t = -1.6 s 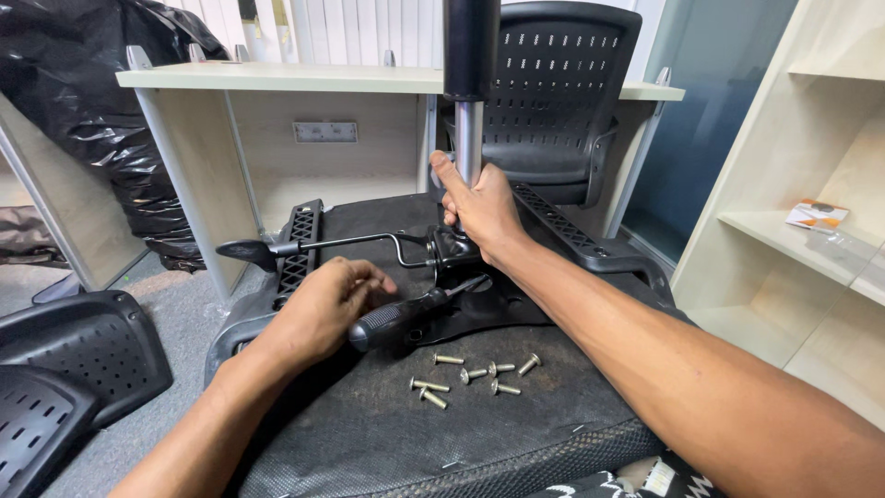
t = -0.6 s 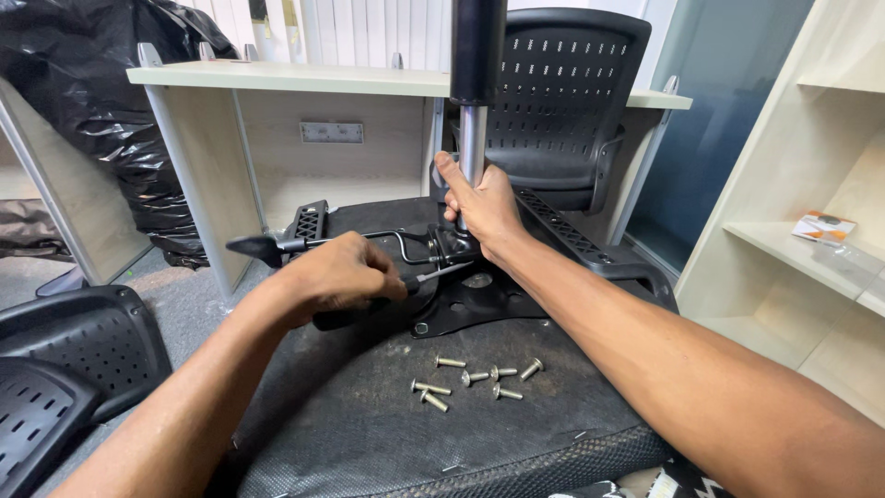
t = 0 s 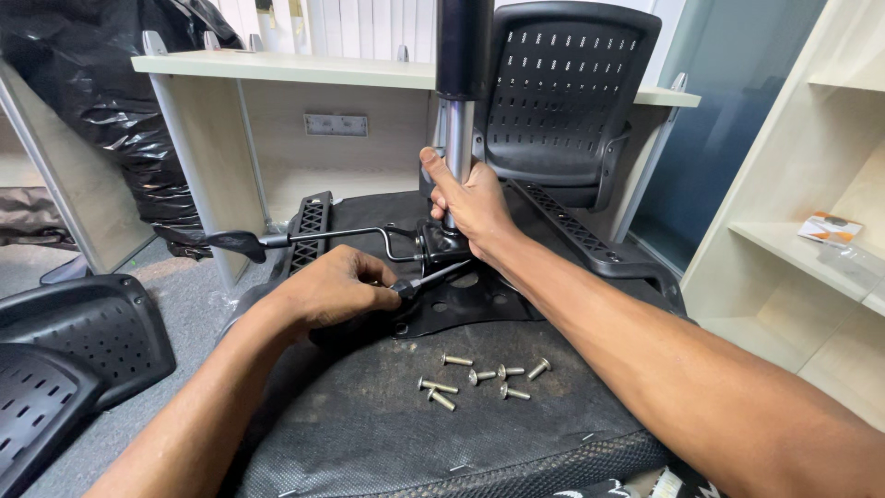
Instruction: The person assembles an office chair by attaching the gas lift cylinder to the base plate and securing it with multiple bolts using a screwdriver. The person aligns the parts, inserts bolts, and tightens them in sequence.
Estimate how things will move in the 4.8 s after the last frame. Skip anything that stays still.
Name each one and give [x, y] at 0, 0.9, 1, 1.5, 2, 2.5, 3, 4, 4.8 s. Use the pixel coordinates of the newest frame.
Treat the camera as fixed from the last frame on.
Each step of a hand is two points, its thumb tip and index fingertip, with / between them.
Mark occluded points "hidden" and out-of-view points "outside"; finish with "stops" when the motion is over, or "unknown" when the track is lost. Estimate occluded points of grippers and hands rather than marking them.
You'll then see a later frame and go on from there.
black-handled screwdriver: [387, 297] [396, 313] [398, 314] [402, 318] [402, 312] stops
gas lift cylinder with black base plate: [456, 177] [464, 184] stops
left hand: [393, 303]/[394, 301] [403, 322]/[419, 308] [405, 324]/[421, 312] [408, 328]/[424, 315] [415, 324]/[425, 312] [422, 324]/[425, 308] [421, 324]/[424, 309] [421, 325]/[424, 309] [423, 306]/[416, 301]
right hand: [425, 152]/[430, 179] [433, 160]/[435, 186] [434, 162]/[437, 188] [439, 166]/[445, 193] [434, 173]/[446, 193] [434, 170]/[448, 196] [431, 169]/[446, 196] [591, 144]/[514, 166] [559, 162]/[519, 149]

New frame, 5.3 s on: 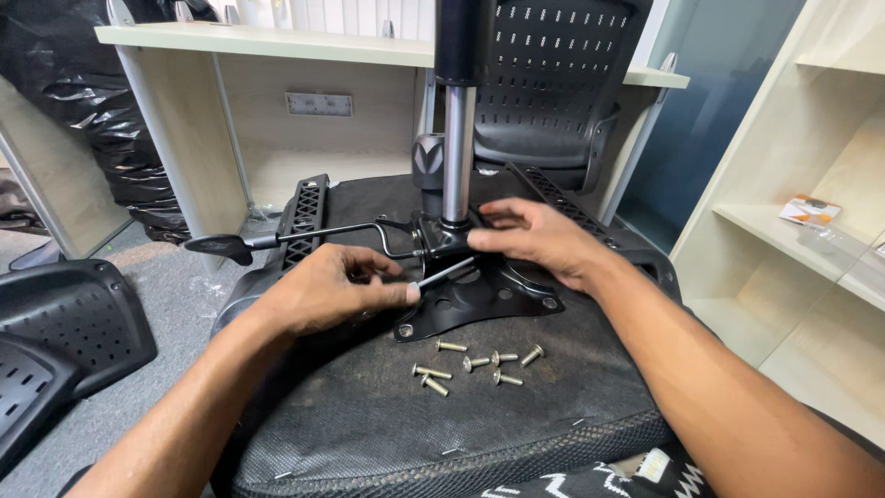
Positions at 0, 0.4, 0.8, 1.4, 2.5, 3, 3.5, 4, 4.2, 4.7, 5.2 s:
left hand: [411, 297]/[397, 287] [397, 236]/[384, 270] [401, 241]/[409, 258] [415, 260]/[418, 254] [414, 269]/[418, 251] stops
right hand: [475, 240]/[485, 210] [481, 220]/[487, 214] [496, 232]/[508, 255] [498, 230]/[505, 255] [542, 225]/[522, 232] [514, 280]/[509, 270] stops

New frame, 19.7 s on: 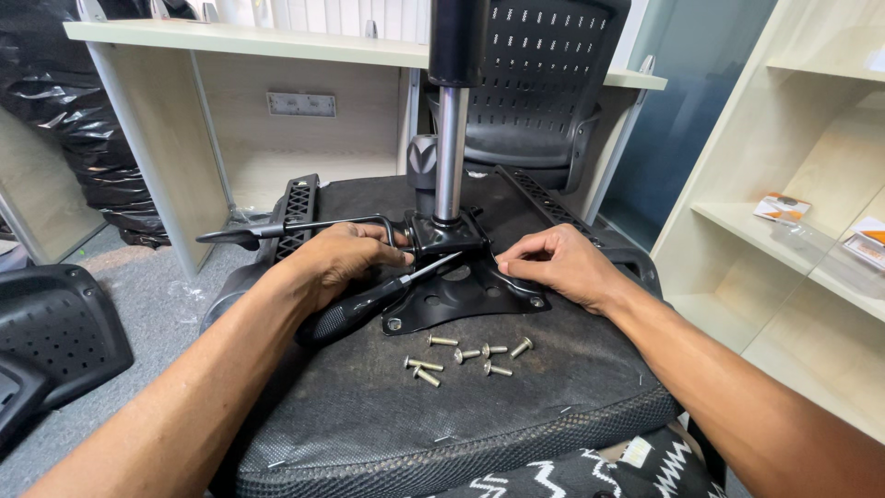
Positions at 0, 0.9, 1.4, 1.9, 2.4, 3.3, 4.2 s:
right hand: [506, 271]/[499, 267] [503, 276]/[498, 267] [505, 275]/[499, 268] [504, 275]/[498, 268] [502, 278]/[498, 272] [528, 293]/[504, 264] [533, 265]/[514, 253]

